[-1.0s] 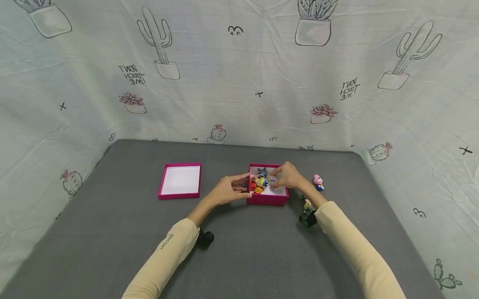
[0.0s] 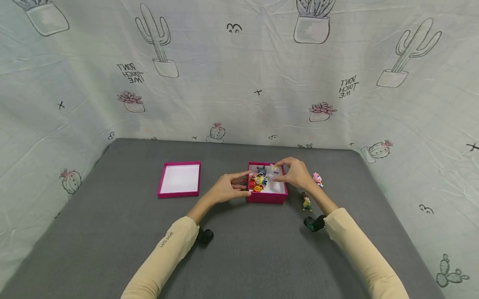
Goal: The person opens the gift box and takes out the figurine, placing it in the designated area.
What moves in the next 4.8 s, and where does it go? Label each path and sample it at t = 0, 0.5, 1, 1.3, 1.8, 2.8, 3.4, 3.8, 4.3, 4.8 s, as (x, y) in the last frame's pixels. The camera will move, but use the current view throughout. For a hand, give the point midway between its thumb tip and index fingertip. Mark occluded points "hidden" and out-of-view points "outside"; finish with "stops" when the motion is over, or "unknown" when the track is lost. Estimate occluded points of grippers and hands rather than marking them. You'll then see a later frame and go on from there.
pale lavender and yellow figurine: (275, 172) (278, 170) (282, 168) (284, 169) (286, 171) (296, 185) (310, 190) (321, 191) (324, 194) (322, 197)
right hand: (273, 174) (274, 173) (276, 172) (279, 173) (282, 175) (294, 190) (309, 195) (319, 195) (324, 199) (321, 201)

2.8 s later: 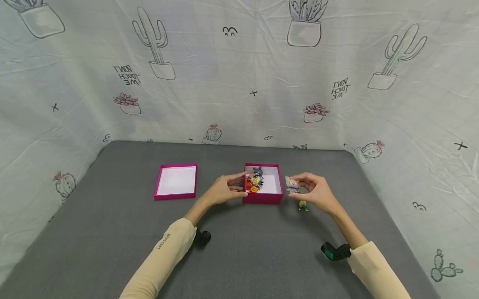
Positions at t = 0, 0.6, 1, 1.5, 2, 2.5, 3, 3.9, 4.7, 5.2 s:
pale lavender and yellow figurine: (293, 184) (306, 190) (317, 190) (320, 194) stops
right hand: (290, 190) (305, 195) (315, 195) (319, 198) (317, 200) (317, 200) (317, 201) (325, 188) (297, 174) (263, 175)

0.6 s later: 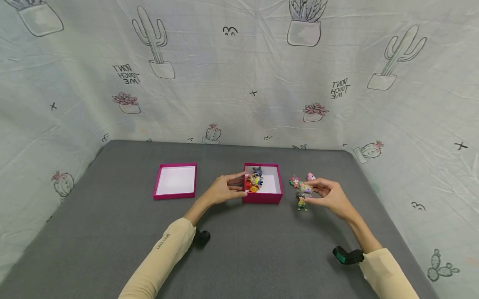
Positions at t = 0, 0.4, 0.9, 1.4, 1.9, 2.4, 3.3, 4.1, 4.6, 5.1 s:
pale lavender and yellow figurine: (305, 189) (316, 190) (319, 193) stops
right hand: (305, 195) (314, 194) (319, 198) (316, 200) (316, 200) (317, 201) (324, 187) (296, 173) (262, 175) (252, 182)

